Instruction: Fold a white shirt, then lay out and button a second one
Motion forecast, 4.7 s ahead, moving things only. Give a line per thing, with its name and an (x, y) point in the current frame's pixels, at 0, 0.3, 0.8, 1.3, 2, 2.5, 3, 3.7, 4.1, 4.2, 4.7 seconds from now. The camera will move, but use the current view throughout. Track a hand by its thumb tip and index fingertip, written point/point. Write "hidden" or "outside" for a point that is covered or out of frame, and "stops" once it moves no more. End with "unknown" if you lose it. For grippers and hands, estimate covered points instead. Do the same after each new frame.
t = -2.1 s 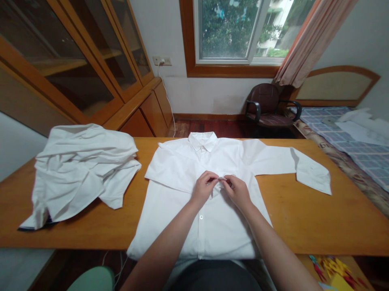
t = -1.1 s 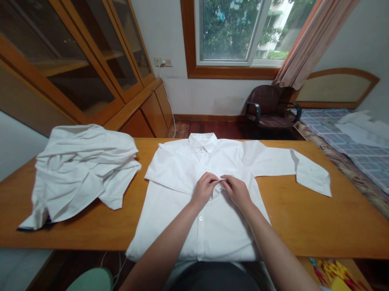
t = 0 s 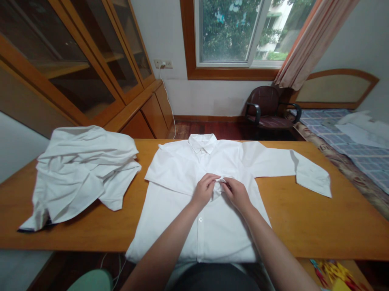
left hand: (215, 181)/(222, 180) (213, 183)/(222, 181) (219, 183)/(222, 181) (214, 179)/(215, 180) (215, 180)/(216, 178) (214, 179)/(213, 186) (214, 178)/(213, 184) (219, 183)/(216, 185) (218, 181)/(210, 190) (218, 181)/(210, 189) (209, 175)/(208, 185)
right hand: (222, 184)/(220, 182) (223, 184)/(220, 183) (224, 183)/(222, 180) (225, 183)/(224, 178) (224, 182)/(223, 175) (225, 181)/(225, 181) (222, 180)/(220, 176) (223, 175)/(221, 168) (224, 174)/(222, 169) (224, 174)/(221, 170) (228, 171)/(228, 164)

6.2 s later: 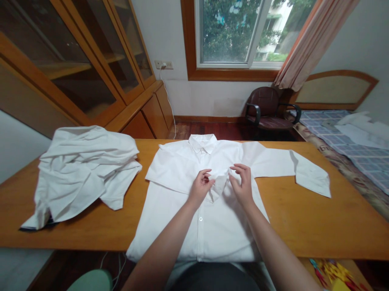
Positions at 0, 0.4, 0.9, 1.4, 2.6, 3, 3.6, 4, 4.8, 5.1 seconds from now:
left hand: (214, 180)/(210, 171) (213, 180)/(210, 175) (215, 181)/(212, 175) (213, 180)/(209, 174) (214, 180)/(216, 178) (214, 179)/(213, 179) (210, 176)/(213, 177) (212, 179)/(211, 172) (214, 178)/(211, 172) (215, 173)/(215, 168)
right hand: (230, 176)/(230, 170) (217, 186)/(219, 185) (218, 185)/(217, 187) (219, 188)/(213, 191) (224, 181)/(220, 175) (227, 176)/(225, 170) (215, 185)/(219, 169) (220, 182)/(224, 182) (231, 183)/(220, 178) (229, 180)/(223, 179)

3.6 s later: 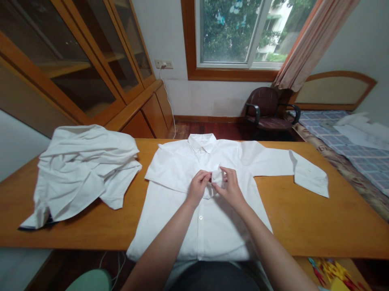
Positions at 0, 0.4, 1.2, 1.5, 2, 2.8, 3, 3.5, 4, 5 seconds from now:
left hand: (210, 176)/(213, 176) (212, 179)/(211, 171) (214, 178)/(211, 171) (215, 173)/(215, 168) (224, 184)/(225, 177) (223, 180)/(224, 179) (223, 179)/(224, 179) (224, 179)/(225, 180) (224, 181)/(227, 181) (222, 185)/(224, 186)
right hand: (215, 184)/(220, 169) (220, 182)/(224, 182) (231, 182)/(220, 178) (229, 180)/(223, 179) (232, 179)/(231, 176) (226, 181)/(227, 171) (227, 180)/(229, 177) (229, 180)/(228, 180) stops

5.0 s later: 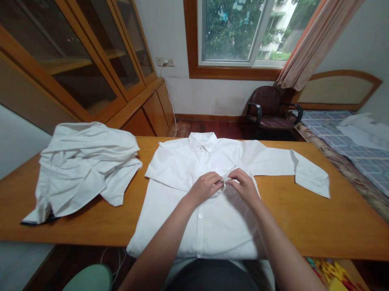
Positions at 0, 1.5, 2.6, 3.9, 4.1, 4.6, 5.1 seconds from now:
left hand: (222, 184)/(224, 185) (221, 176)/(219, 180) (219, 174)/(216, 176) (219, 175)/(218, 175) (220, 175)/(221, 175) (220, 179)/(222, 177) (218, 178)/(221, 178)

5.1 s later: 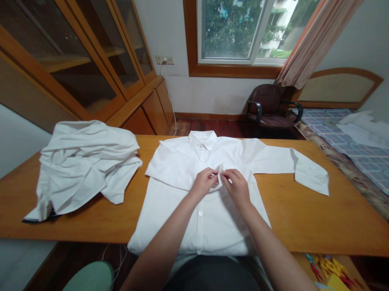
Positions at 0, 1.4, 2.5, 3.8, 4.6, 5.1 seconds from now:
left hand: (218, 176)/(221, 176) (217, 176)/(218, 176) (215, 177)/(218, 180) (219, 177)/(218, 179) (223, 177)/(223, 177) (225, 186)/(225, 178)

